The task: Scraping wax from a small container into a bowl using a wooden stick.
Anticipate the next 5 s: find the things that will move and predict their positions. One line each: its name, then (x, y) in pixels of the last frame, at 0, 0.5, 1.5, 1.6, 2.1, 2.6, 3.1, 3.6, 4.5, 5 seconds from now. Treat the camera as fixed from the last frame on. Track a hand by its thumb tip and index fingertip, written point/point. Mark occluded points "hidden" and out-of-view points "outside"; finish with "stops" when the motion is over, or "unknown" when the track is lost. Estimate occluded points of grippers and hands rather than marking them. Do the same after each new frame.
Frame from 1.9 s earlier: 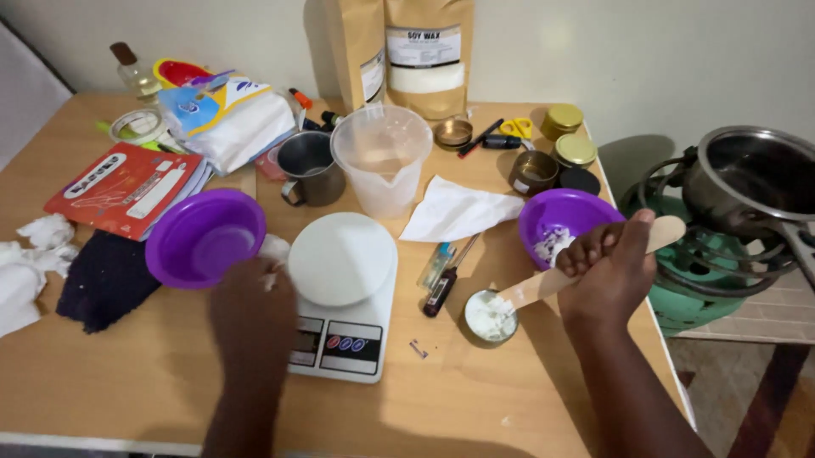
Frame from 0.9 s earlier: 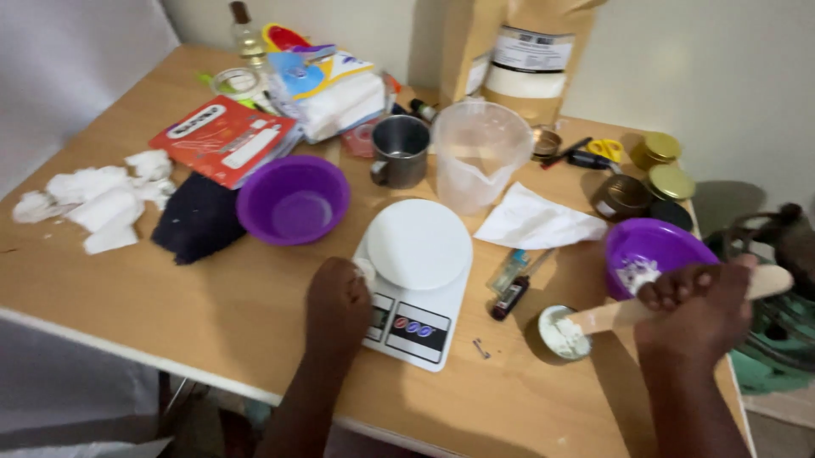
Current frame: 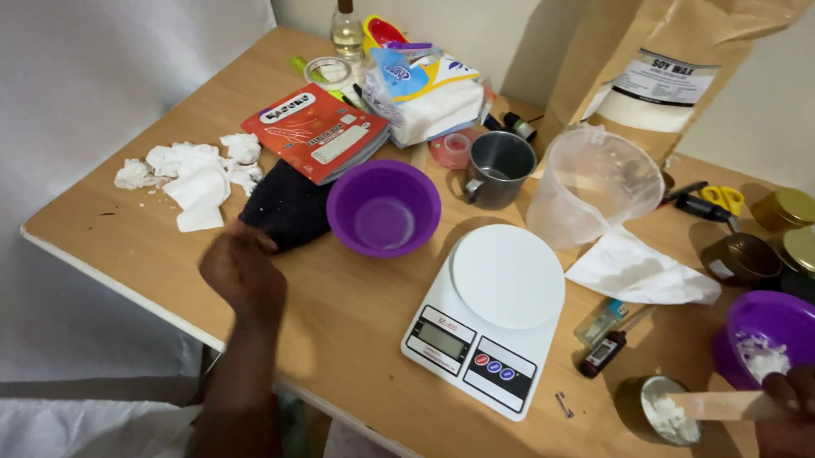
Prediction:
wooden stick: hidden hidden (770, 415) (767, 413) (762, 414) (811, 412) outside outside outside outside
dark navy cloth: (287, 207) (287, 207) (323, 256) (326, 256) (316, 253) (314, 250) (309, 269) stops
empty purple bowl: (383, 210) (383, 210) (383, 210) (383, 210) (383, 210) (383, 210) (418, 216) (380, 172) stops
white kitchen scale: (490, 318) (490, 318) (490, 318) (490, 318) (490, 318) (490, 318) (490, 318) (490, 318) (498, 323) (456, 290)
left hand: (225, 223)/(271, 243) (311, 192)/(275, 155) (344, 282)/(327, 285) (344, 254)/(338, 278) (353, 281)/(349, 234) (357, 285)/(351, 261) (403, 240)/(402, 245) (368, 226)/(359, 203) (538, 403)/(460, 279) (495, 375)/(419, 271)

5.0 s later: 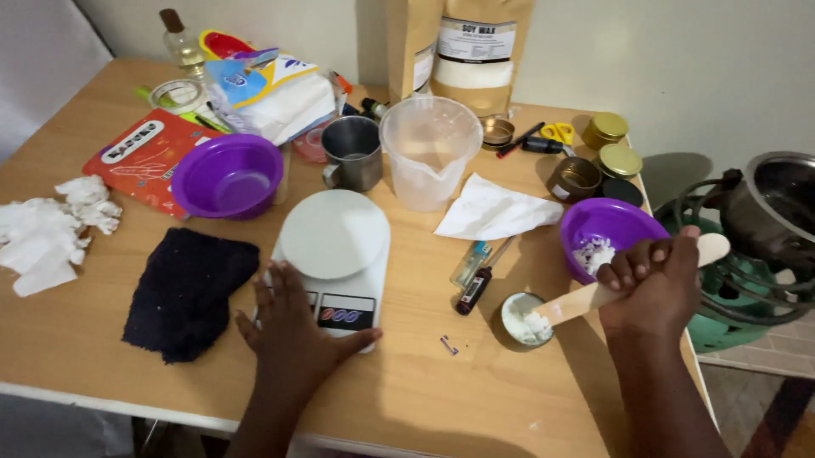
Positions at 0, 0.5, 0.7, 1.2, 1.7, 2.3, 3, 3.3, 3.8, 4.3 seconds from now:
wooden stick: (632, 281) (635, 283) (629, 279) (610, 278) (603, 279) (627, 279) (631, 280) (641, 280) (631, 283) (623, 280)
black digital thermometer: (474, 290) (474, 290) (474, 290) (474, 290) (474, 290) (464, 274) (452, 252) (434, 263) stops
left hand: (380, 337)/(282, 263) (519, 368)/(533, 285) (522, 360)/(541, 291) (517, 357)/(528, 290) (518, 359)/(526, 291) (499, 277)/(505, 256) (454, 265)/(456, 243) (516, 361)/(523, 264) (522, 356)/(531, 293) (519, 356)/(529, 294)
right hand: (687, 226)/(657, 261) (704, 231)/(665, 264) (691, 229)/(657, 258) (669, 226)/(638, 260) (656, 226)/(628, 259) (693, 233)/(660, 259) (694, 232)/(663, 260) (712, 235)/(674, 259) (695, 243)/(643, 271) (676, 238)/(643, 259)

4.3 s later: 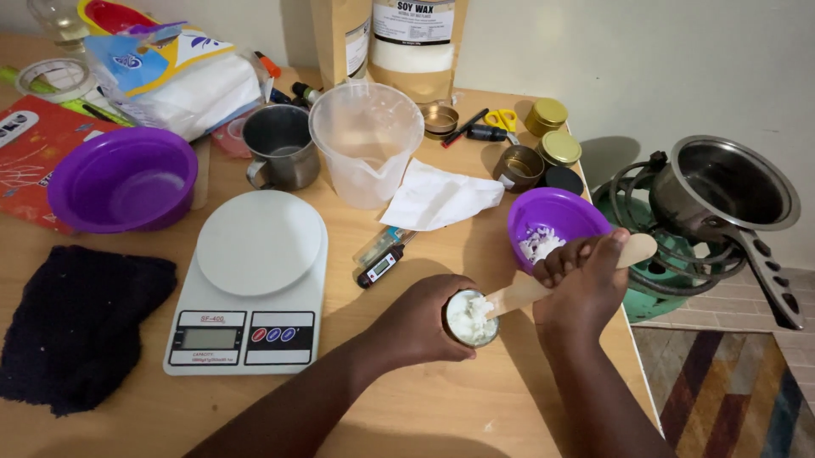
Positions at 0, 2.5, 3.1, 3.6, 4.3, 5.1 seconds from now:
wooden stick: (569, 276) (600, 253) (611, 232) (634, 229) (658, 240) (677, 246)
wooden stick: (201, 174) hidden (192, 105) (489, 228) (537, 244) (521, 249)
left hand: (471, 361)/(479, 294) (218, 138)/(212, 145) (165, 92)/(149, 91) (461, 259)/(451, 228) (483, 280)/(508, 253) (472, 284)/(498, 246)
right hand: (617, 231)/(587, 254) (654, 257)/(637, 237) (622, 209)/(582, 220) (617, 203)/(586, 228) (676, 214)/(620, 229) (697, 219)/(648, 233)

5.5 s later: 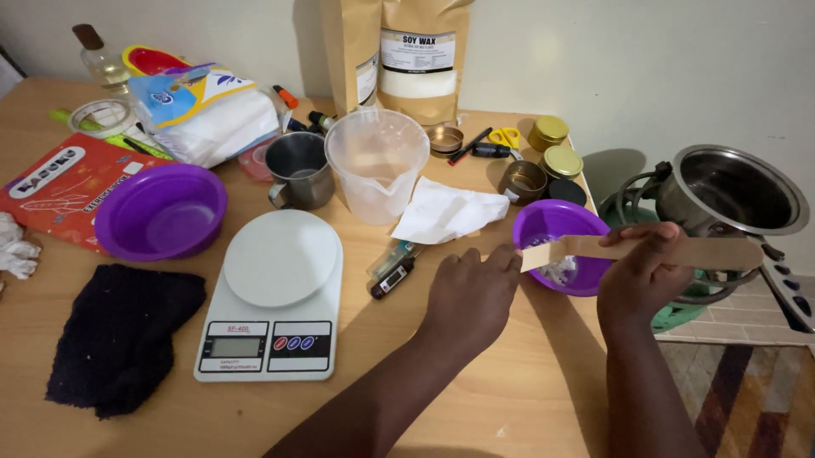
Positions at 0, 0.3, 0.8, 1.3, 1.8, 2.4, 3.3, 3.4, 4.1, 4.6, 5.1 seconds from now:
wooden stick: (661, 249) (667, 251) (675, 242) (637, 237) (619, 243) (673, 236) (646, 238) (654, 241) (675, 261) (650, 262) (652, 262)
wooden stick: (532, 257) (529, 250) (525, 247) (534, 246) (534, 256) (526, 247) (527, 243) (525, 243) (511, 234) (515, 245) (521, 244)
left hand: (487, 280)/(509, 257) (479, 299)/(505, 252) (479, 281)/(499, 248) (486, 285)/(509, 245) (491, 282)/(513, 253) (480, 292)/(501, 249) (481, 289)/(503, 244) (479, 289)/(501, 244) (471, 276)/(478, 265) (485, 272)/(485, 277) (489, 268)/(488, 275)
right hand: (672, 223)/(628, 238) (678, 223)/(637, 239) (686, 218)/(652, 226) (633, 211)/(606, 231) (612, 221)/(593, 238) (677, 207)/(661, 215) (654, 214)/(632, 217) (666, 220)/(643, 218) (694, 239)/(676, 241) (667, 240)/(649, 237) (666, 238)/(648, 239)

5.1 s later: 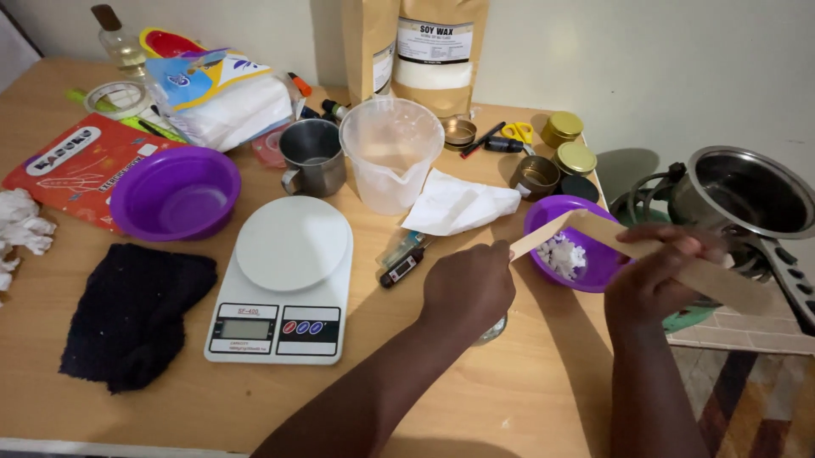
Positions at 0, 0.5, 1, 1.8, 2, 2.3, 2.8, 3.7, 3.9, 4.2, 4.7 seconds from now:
wooden stick: (670, 258) (644, 231) (667, 232) (687, 236) (713, 246) (711, 246) (701, 245) (536, 243) (534, 254) (532, 257) (525, 261)
wooden stick: (532, 239) (512, 207) (445, 221) (517, 241) (538, 235) (547, 223) (535, 219) stops
small tin of white wax: (492, 327) (492, 327) (492, 327) (492, 327) (492, 327) (492, 327) (492, 327) (469, 312) (470, 307) (477, 305) (478, 305)
left hand: (502, 260)/(500, 267) (485, 230)/(482, 250) (424, 249)/(426, 247) (480, 255)/(495, 233) (481, 234)/(516, 229) (520, 234)/(535, 217) (496, 298)/(494, 252) (475, 356)/(487, 302) (477, 358)/(485, 303) (478, 354)/(483, 309) (478, 355)/(477, 313)
right hand: (686, 234)/(667, 235) (653, 206)/(654, 206) (675, 209)/(673, 214) (698, 216)/(697, 217) (731, 231)/(726, 223) (730, 231)/(722, 225) (712, 228)/(717, 223) (573, 199)/(556, 207) (571, 215)/(555, 224) (567, 216)/(549, 224) (555, 221)/(544, 233)

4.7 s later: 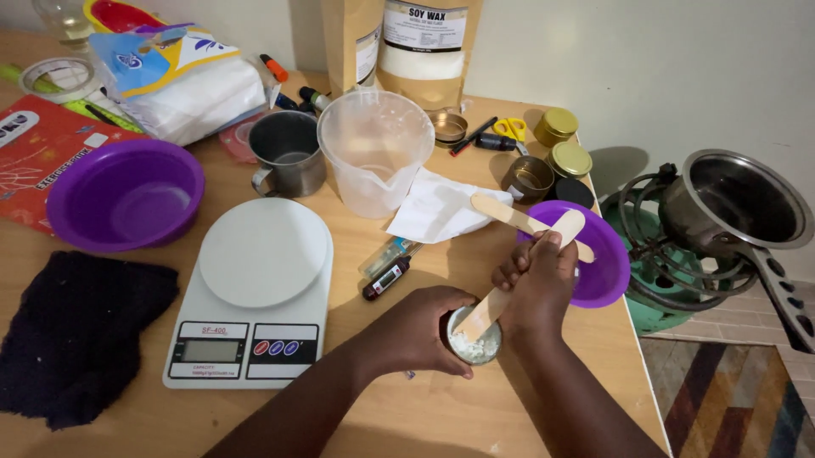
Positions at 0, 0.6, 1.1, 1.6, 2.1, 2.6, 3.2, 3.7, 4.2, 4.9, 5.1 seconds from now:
wooden stick: (520, 276) (539, 272) (530, 272) (520, 279) (531, 274) (525, 279) (552, 284) (563, 287) (554, 280) (567, 286) (568, 289)
left hand: (469, 379)/(468, 333) (469, 380)/(483, 313) (467, 381)/(480, 327) (469, 382)/(479, 326) (469, 382)/(483, 325) (469, 384)/(483, 324) (466, 386)/(476, 304) (468, 381)/(477, 306) (469, 383)/(481, 310) (469, 387)/(471, 311) (467, 386)/(471, 309)
right hand: (553, 234)/(542, 247) (578, 229)/(562, 236) (568, 232)/(552, 241) (554, 235)/(542, 248) (568, 232)/(552, 241) (558, 234)/(543, 247) (583, 243)/(565, 261) (598, 243)/(572, 281) (590, 235)/(564, 270) (595, 240)/(579, 283) (594, 246)/(570, 282)

